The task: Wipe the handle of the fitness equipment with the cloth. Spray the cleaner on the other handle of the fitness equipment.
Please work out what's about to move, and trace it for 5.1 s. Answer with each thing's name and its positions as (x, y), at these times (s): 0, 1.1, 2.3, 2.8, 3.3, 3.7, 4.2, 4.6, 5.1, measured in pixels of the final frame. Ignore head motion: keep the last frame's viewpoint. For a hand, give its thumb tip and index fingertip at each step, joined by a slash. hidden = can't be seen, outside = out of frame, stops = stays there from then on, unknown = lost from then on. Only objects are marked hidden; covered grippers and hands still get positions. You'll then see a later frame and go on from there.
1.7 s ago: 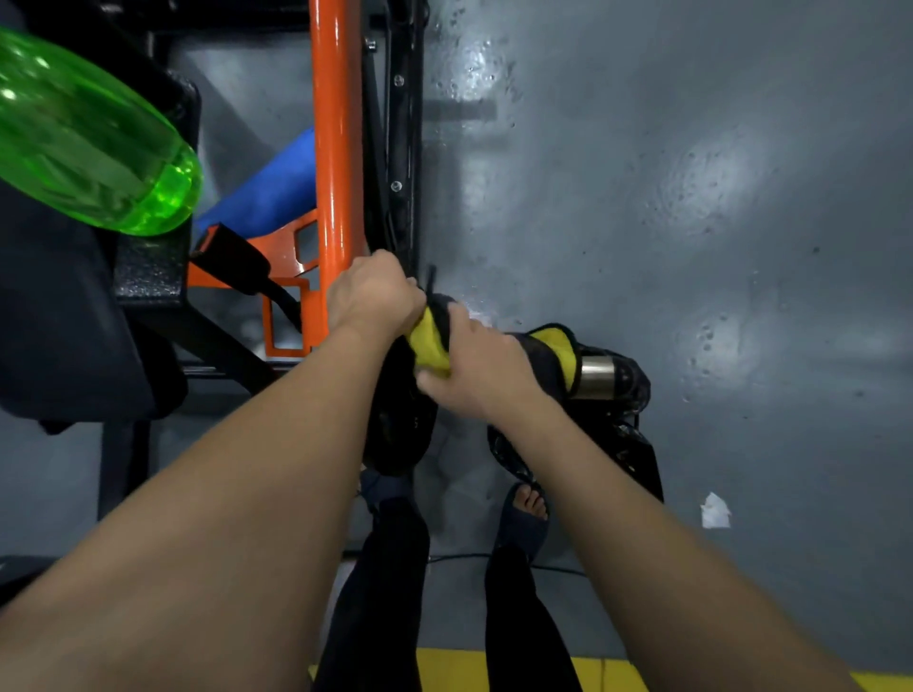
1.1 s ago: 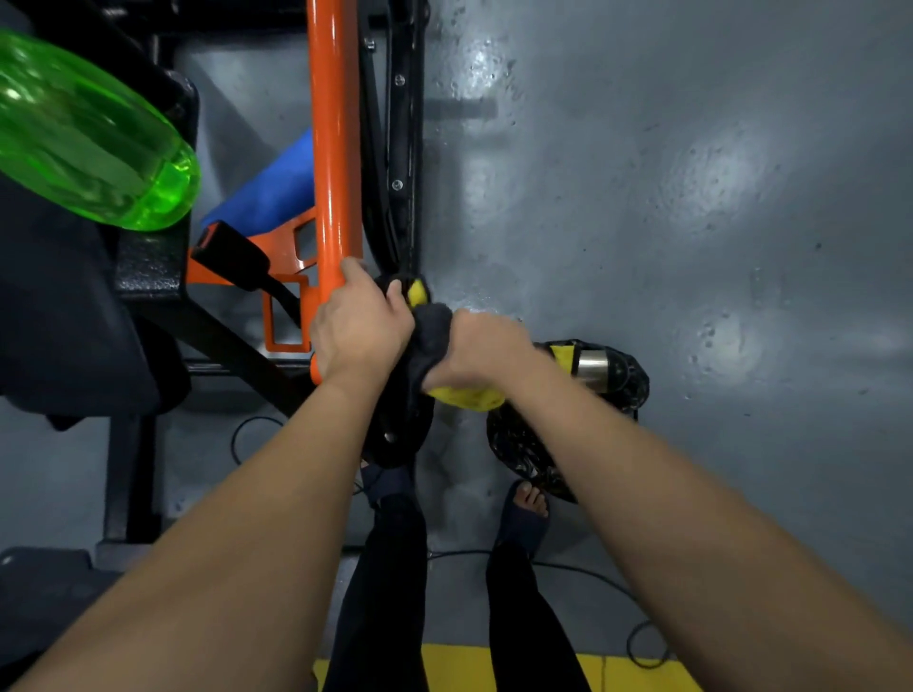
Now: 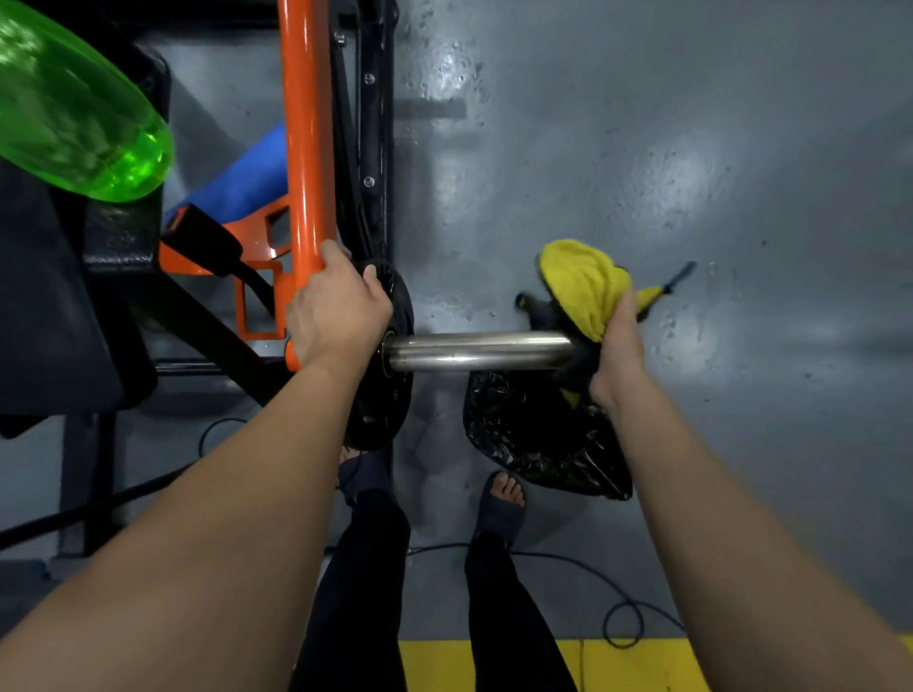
yellow and dark gray cloth: (585, 302) (447, 392) hidden hidden hidden hidden hidden outside outside
green spray bottle: (68, 103) (68, 103) outside (92, 123) (47, 93) outside outside outside outside
left hand: (367, 265)/(343, 259) (339, 286)/(317, 270) unknown
right hand: (618, 284)/(570, 287) (477, 369)/(450, 375) unknown

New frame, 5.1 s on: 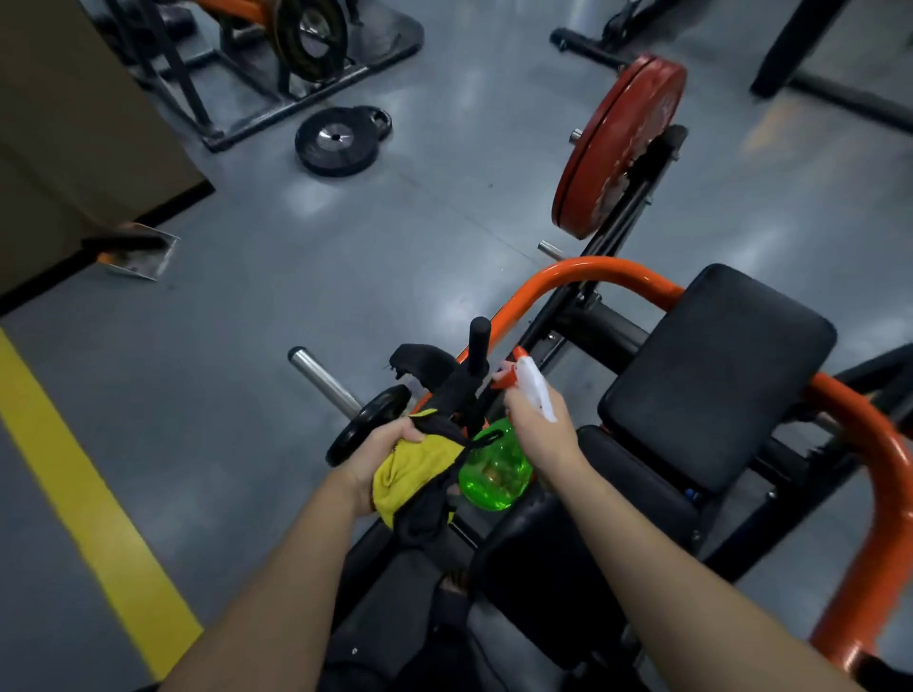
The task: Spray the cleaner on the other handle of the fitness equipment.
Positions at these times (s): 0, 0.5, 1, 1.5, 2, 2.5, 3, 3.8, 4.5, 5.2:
yellow and dark gray cloth: (418, 475) (363, 472) (334, 547) (316, 589) (349, 555) (382, 526) (456, 508) (391, 532) (396, 401) (455, 348)
green spray bottle: (502, 449) (530, 486) (520, 536) (515, 528) (532, 500) (555, 472) (603, 475) (385, 415) (376, 357) (386, 322)
left hand: (421, 444)/(447, 457) (359, 441)/(369, 428) (320, 518)/(331, 503) (297, 560)/(324, 551) (320, 502)/(351, 507) (377, 501)/(375, 484) (449, 480)/(454, 471) (420, 451)/(411, 403) (387, 324)/(389, 338) (402, 287)/(399, 299)
right hand: (508, 391)/(493, 373) (516, 416)/(514, 435) (478, 498)/(475, 496) (471, 496)/(465, 496) (506, 461)/(499, 464) (554, 442)/(569, 445) (602, 456)/(607, 452) (370, 393)/(386, 403) (390, 405)/(407, 405) (522, 285)/(514, 335)

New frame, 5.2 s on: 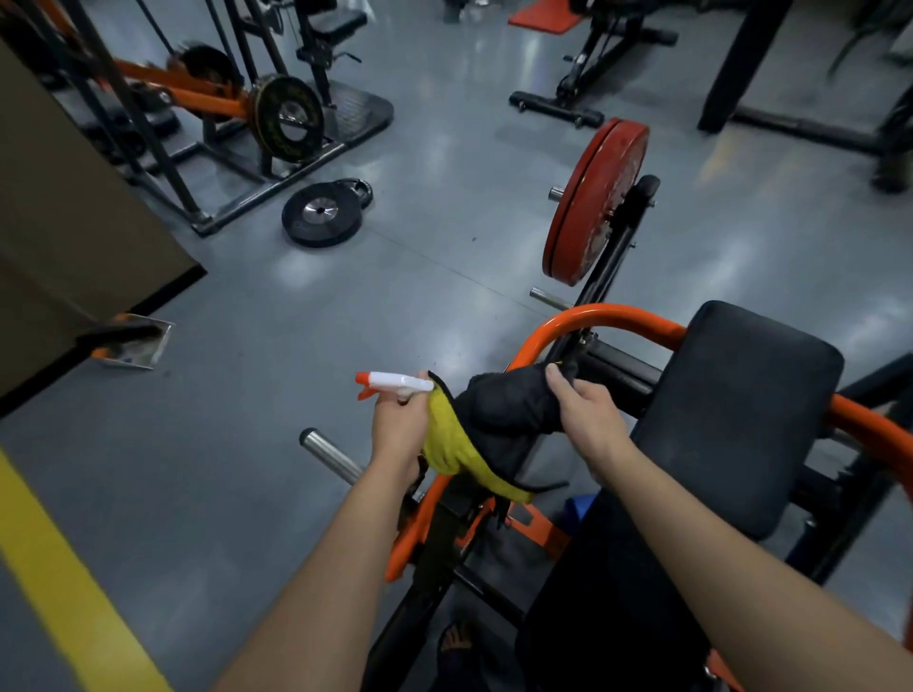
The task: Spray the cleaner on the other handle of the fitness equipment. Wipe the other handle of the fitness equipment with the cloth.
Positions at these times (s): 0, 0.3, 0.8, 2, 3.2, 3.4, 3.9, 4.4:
yellow and dark gray cloth: (485, 428) (516, 406) (550, 441) (558, 468) (484, 442) (487, 422) (484, 418) (481, 410)
green spray bottle: (401, 397) (417, 399) (473, 386) (438, 460) (402, 478) (406, 473) (425, 464) (417, 473)
left hand: (424, 372)/(420, 382) (448, 387)/(447, 396) (541, 387)/(517, 377) (473, 434)/(471, 445) (443, 460)/(449, 473) (445, 456)/(451, 461) (468, 449)/(461, 458) (438, 460)/(437, 466)
right hand: (547, 361)/(543, 409) (589, 332)/(557, 357) (539, 362)/(522, 379) (555, 450)/(561, 431) (468, 396)/(469, 392) (472, 384)/(474, 389) (486, 436)/(479, 399) (472, 424)/(489, 394)

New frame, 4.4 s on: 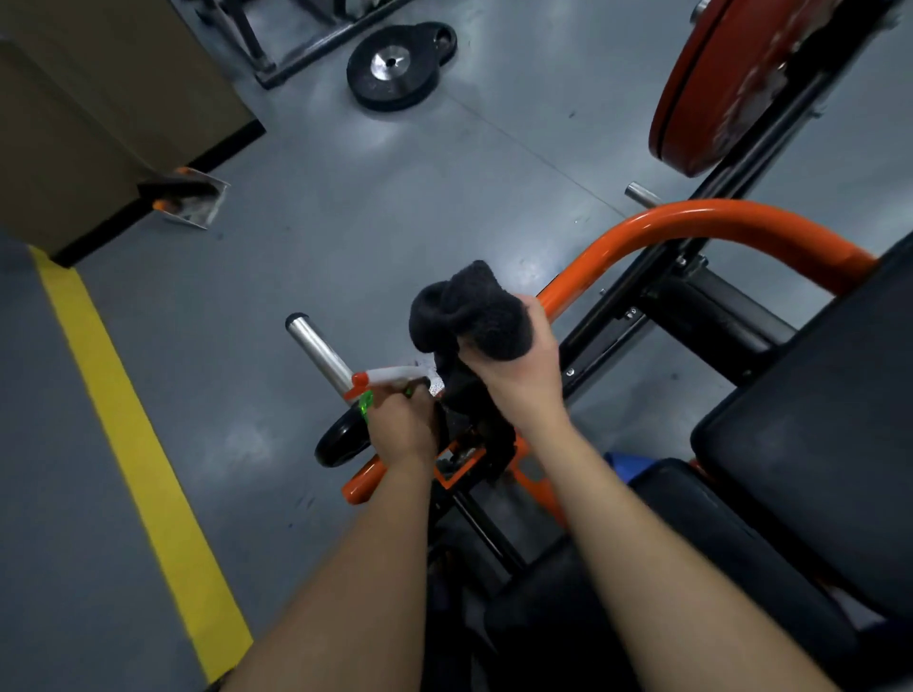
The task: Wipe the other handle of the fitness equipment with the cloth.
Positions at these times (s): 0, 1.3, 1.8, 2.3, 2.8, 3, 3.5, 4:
yellow and dark gray cloth: (471, 328) (489, 350) (469, 318) (524, 339) (509, 346) (514, 346) (486, 357) (483, 365)
green spray bottle: (378, 397) (379, 395) (376, 393) (374, 369) (386, 386) (394, 384) (403, 389) (387, 392)
left hand: (410, 386)/(410, 393) (415, 379)/(420, 398) (427, 381)/(431, 394) (412, 373)/(434, 371) (418, 380)/(431, 390) (430, 385)/(432, 397) (431, 382)/(431, 406) (417, 388)/(421, 415)
right hand: (454, 347)/(487, 306) (472, 363)/(491, 351) (478, 325)/(488, 319) (450, 323)/(447, 311) (485, 380)/(476, 357) (473, 416)/(444, 349) (459, 352)/(482, 321) (469, 374)/(498, 327)

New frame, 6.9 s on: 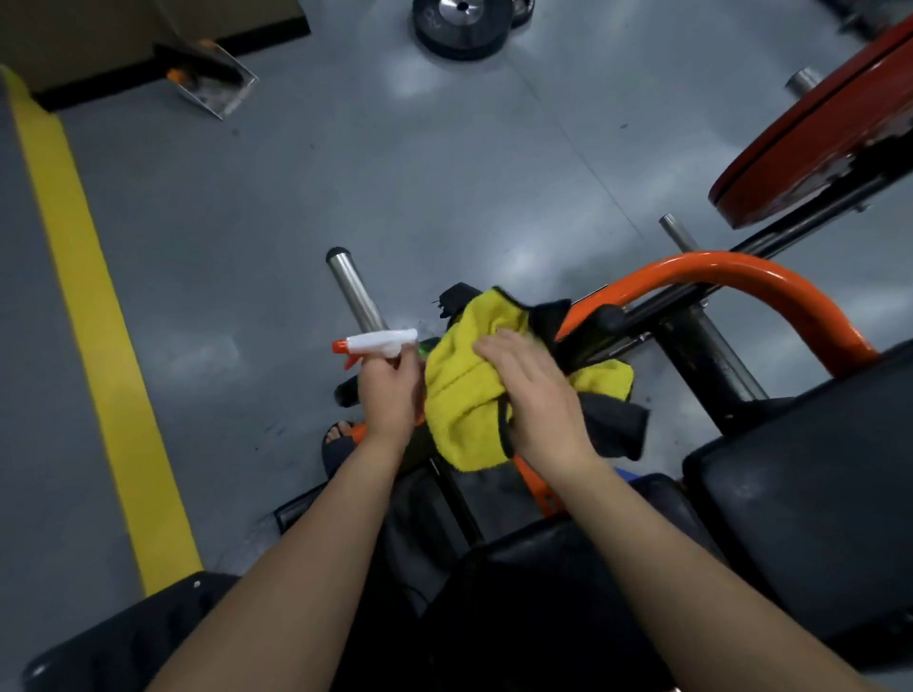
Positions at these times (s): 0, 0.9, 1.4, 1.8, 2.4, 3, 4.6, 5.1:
yellow and dark gray cloth: (492, 382) (472, 354) (454, 383) (465, 388) (471, 382) (467, 397) hidden (433, 423)
green spray bottle: (378, 354) (351, 345) (353, 348) (347, 350) (347, 350) (345, 353) stops
left hand: (414, 340)/(409, 351) (419, 356)/(404, 354) (417, 356)/(406, 357) (413, 355)/(406, 361) (412, 357)/(406, 363) (413, 357)/(405, 362) (404, 361)/(398, 363) (402, 362)/(395, 360)
right hand: (505, 391)/(488, 335) (469, 343)/(483, 308) (455, 369)/(477, 365) (455, 362)/(472, 349) (526, 388)/(510, 370) (480, 424)/(483, 388) unknown

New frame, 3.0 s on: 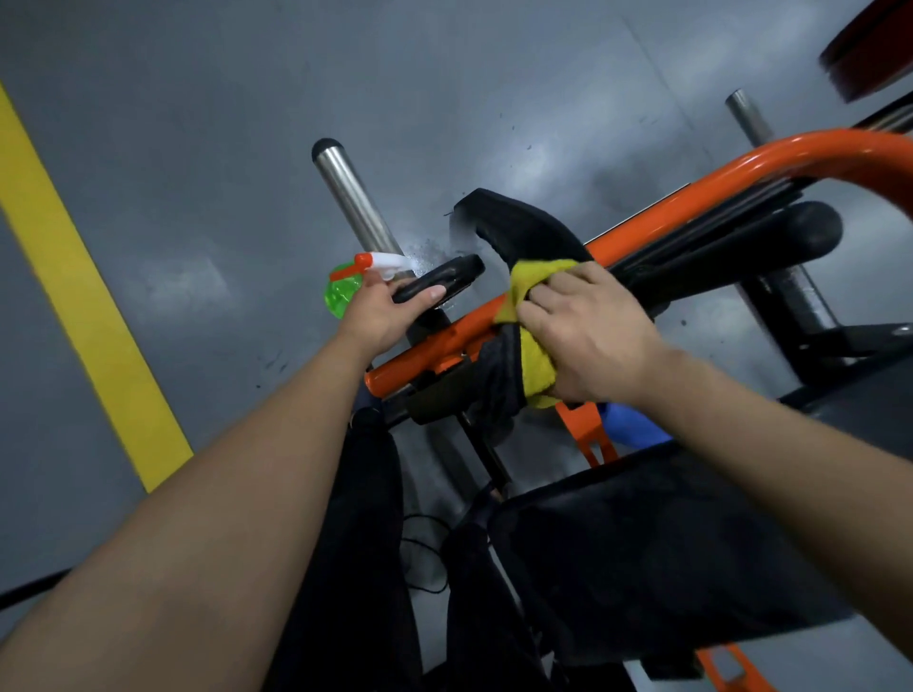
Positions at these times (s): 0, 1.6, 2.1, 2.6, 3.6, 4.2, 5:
yellow and dark gray cloth: (521, 342) hidden (465, 367) (455, 370) (501, 382) (509, 376) (511, 345)
left hand: (441, 288)/(429, 294) (431, 294)/(423, 297) (428, 296)/(419, 294) (432, 294)/(423, 294) (439, 292)/(404, 282) (441, 291)/(401, 275) (440, 293)/(396, 272)

